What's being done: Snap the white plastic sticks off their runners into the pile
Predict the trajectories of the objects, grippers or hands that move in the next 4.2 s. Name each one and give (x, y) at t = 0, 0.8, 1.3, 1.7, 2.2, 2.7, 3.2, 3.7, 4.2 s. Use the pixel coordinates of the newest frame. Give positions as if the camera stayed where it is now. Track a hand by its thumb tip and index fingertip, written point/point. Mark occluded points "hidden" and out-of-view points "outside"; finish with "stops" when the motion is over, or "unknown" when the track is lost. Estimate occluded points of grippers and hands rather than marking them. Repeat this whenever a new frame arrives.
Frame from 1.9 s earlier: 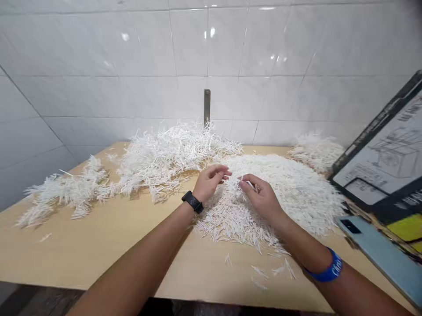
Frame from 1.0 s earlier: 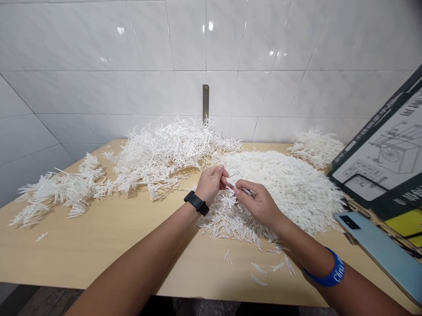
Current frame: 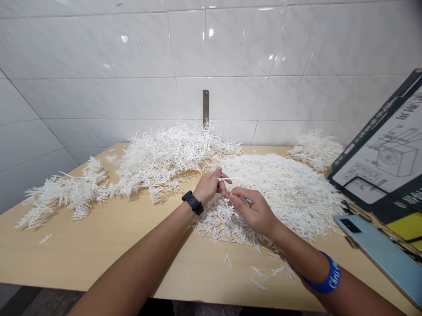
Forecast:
small white plastic runner with sticks: (226, 183) (236, 179) (234, 183) (234, 185) (241, 177) (239, 179) (236, 187) (237, 181) (231, 184)
left hand: (223, 166)/(231, 183) (236, 176)/(243, 176) (234, 174)/(235, 185) (234, 174)/(234, 185) (228, 176)/(231, 173) (237, 179)/(242, 179) (229, 174)/(230, 184) (229, 177)/(237, 180) (234, 177)/(235, 191)
right hand: (231, 195)/(233, 207) (236, 183)/(235, 187) (234, 188)/(237, 199) (235, 190)/(237, 200) (241, 179)/(241, 189) (238, 182)/(237, 190) (240, 187)/(241, 198) (238, 183)/(231, 185) (234, 189)/(229, 194)

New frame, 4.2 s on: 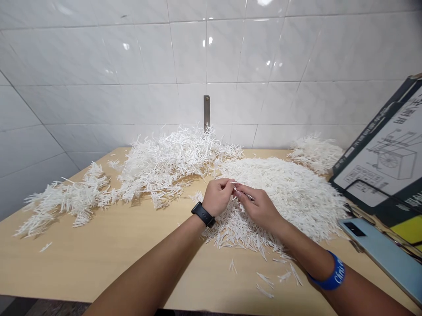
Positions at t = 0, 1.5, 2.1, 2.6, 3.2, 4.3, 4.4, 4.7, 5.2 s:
bunch of white plastic sticks on runners: hidden (236, 182) (247, 204) (251, 203) (256, 200) (252, 199) (254, 197) stops
left hand: (238, 181)/(238, 195) (243, 183)/(238, 181) (247, 187)/(235, 193) (243, 185)/(240, 204) (238, 182)/(240, 185) (225, 175)/(229, 172) (227, 178)/(231, 174) (236, 180)/(241, 179) (250, 187)/(254, 184)
right hand: (237, 193)/(233, 198) (239, 187)/(238, 195) (239, 189)/(237, 206) (243, 187)/(242, 207) (250, 181)/(244, 193) (249, 182)/(241, 192) (252, 180)/(241, 187) (252, 178)/(238, 183) (255, 180)/(244, 206)

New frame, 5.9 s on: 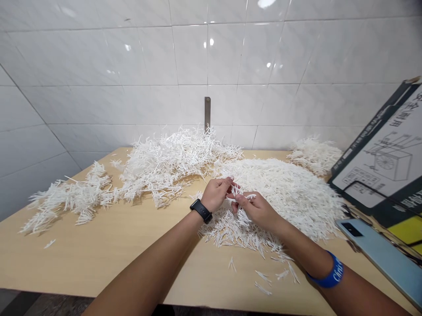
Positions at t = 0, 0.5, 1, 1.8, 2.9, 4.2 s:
bunch of white plastic sticks on runners: (240, 197) (243, 195) (245, 195) (243, 197) (250, 190) (253, 197)
left hand: (235, 175)/(237, 190) (233, 175)/(234, 191) (242, 182)/(244, 194) (240, 185)/(239, 200) (234, 181)/(241, 182) (213, 169)/(218, 171)
right hand: (236, 196)/(235, 215) (239, 186)/(240, 200) (240, 187)/(240, 201) (238, 188)/(242, 202) (248, 181)/(241, 186) (252, 182)/(242, 184)

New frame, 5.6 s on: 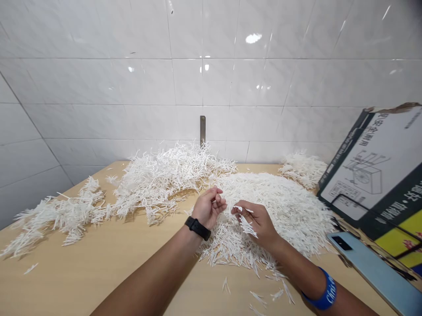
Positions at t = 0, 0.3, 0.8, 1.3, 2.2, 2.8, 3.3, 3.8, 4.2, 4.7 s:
bunch of white plastic sticks on runners: (245, 220) (247, 200) (248, 193) (236, 192) (236, 200) (243, 199) (242, 204) (239, 198) (231, 203) (238, 204)
left hand: (219, 185)/(221, 192) (220, 189)/(223, 189) (246, 222)/(239, 183) (231, 194)/(237, 188) (236, 196)/(236, 201) (226, 195)/(229, 198) (215, 186)/(220, 192) (236, 198)/(241, 192) (232, 191)/(233, 202) (228, 192)/(229, 193)
right hand: (237, 208)/(231, 217) (248, 194)/(239, 192) (246, 194)/(243, 186) (238, 200)/(236, 202) (234, 202)/(237, 214) (240, 196)/(237, 204) (235, 203)/(236, 214) (236, 200)/(239, 214) (234, 205)/(233, 217) (237, 200)/(235, 211)

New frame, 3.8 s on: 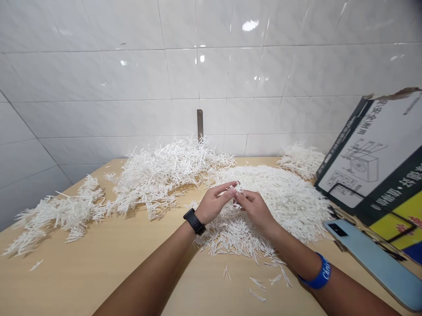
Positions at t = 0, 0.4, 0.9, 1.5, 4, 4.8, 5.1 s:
bunch of white plastic sticks on runners: (237, 190) (230, 196) (237, 196) (229, 205) hidden hidden hidden
branched cluster of white plastic sticks: (24, 241) (24, 241) (24, 241) (24, 241) outside (215, 169) (223, 183)
left hand: (235, 190)/(239, 184) (231, 184)/(232, 195) (227, 185)/(228, 186) (218, 176)/(224, 192) unknown
right hand: (234, 192)/(238, 206) (233, 198)/(232, 209) (235, 192)/(234, 203) (230, 204)/(233, 214) (30, 95)/(35, 99) (216, 173)/(219, 181) (219, 190)/(219, 197)

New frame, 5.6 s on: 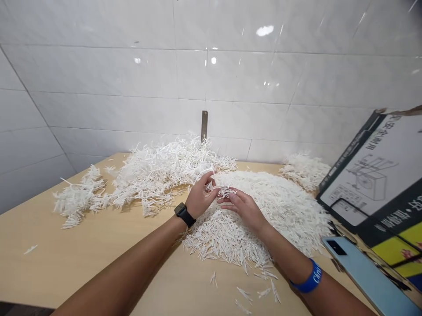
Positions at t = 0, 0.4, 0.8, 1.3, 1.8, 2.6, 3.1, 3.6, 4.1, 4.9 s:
branched cluster of white plastic sticks: (223, 190) (225, 194) (224, 195) (221, 197) (223, 200) (221, 197) (222, 193) (220, 196) (220, 192) (220, 190)
left hand: (218, 187)/(216, 170) (224, 198)/(226, 193) (224, 196)/(225, 204) (222, 196)/(223, 199) (223, 195)/(223, 200) (217, 190)/(217, 194) (220, 190)/(219, 191) (221, 193)/(216, 198) (218, 188)/(214, 194) (219, 188)/(218, 192)
right hand: (228, 193)/(222, 190) (224, 200)/(220, 201) (226, 202)/(221, 206) (230, 199)/(228, 203) (231, 206)/(235, 210) (231, 207)/(230, 214) (234, 196)/(228, 194) (226, 201)/(235, 211) (231, 203)/(225, 203) (231, 199)/(224, 198)

